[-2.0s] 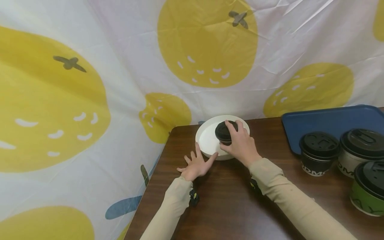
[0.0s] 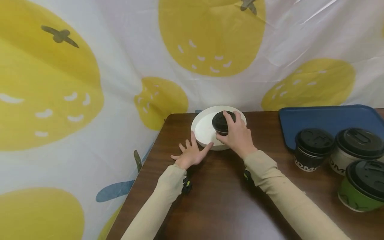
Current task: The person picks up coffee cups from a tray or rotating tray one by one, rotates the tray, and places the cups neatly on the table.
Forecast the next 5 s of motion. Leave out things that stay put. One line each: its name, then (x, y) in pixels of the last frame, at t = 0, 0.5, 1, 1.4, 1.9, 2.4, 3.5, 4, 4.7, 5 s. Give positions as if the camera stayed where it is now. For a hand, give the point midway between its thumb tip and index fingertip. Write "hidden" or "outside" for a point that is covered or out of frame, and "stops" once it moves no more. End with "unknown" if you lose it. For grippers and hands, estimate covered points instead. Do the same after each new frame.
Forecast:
small dark coffee cup with black lid: (223, 125) (223, 126) (223, 126) (224, 126) (223, 127) (223, 127) (223, 126) (223, 126) (225, 122) (234, 127)
right hand: (215, 123) (215, 123) (215, 123) (214, 123) (215, 123) (214, 123) (214, 124) (214, 123) (215, 119) (224, 123)

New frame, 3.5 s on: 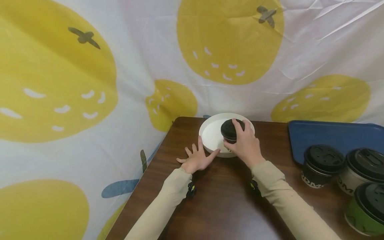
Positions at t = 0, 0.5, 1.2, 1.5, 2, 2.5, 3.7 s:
small dark coffee cup with black lid: (232, 133) (232, 133) (234, 129) (244, 136) (267, 154) (289, 170) (326, 192)
right hand: (223, 130) (223, 130) (225, 126) (234, 131) (254, 146) (274, 160) (310, 178)

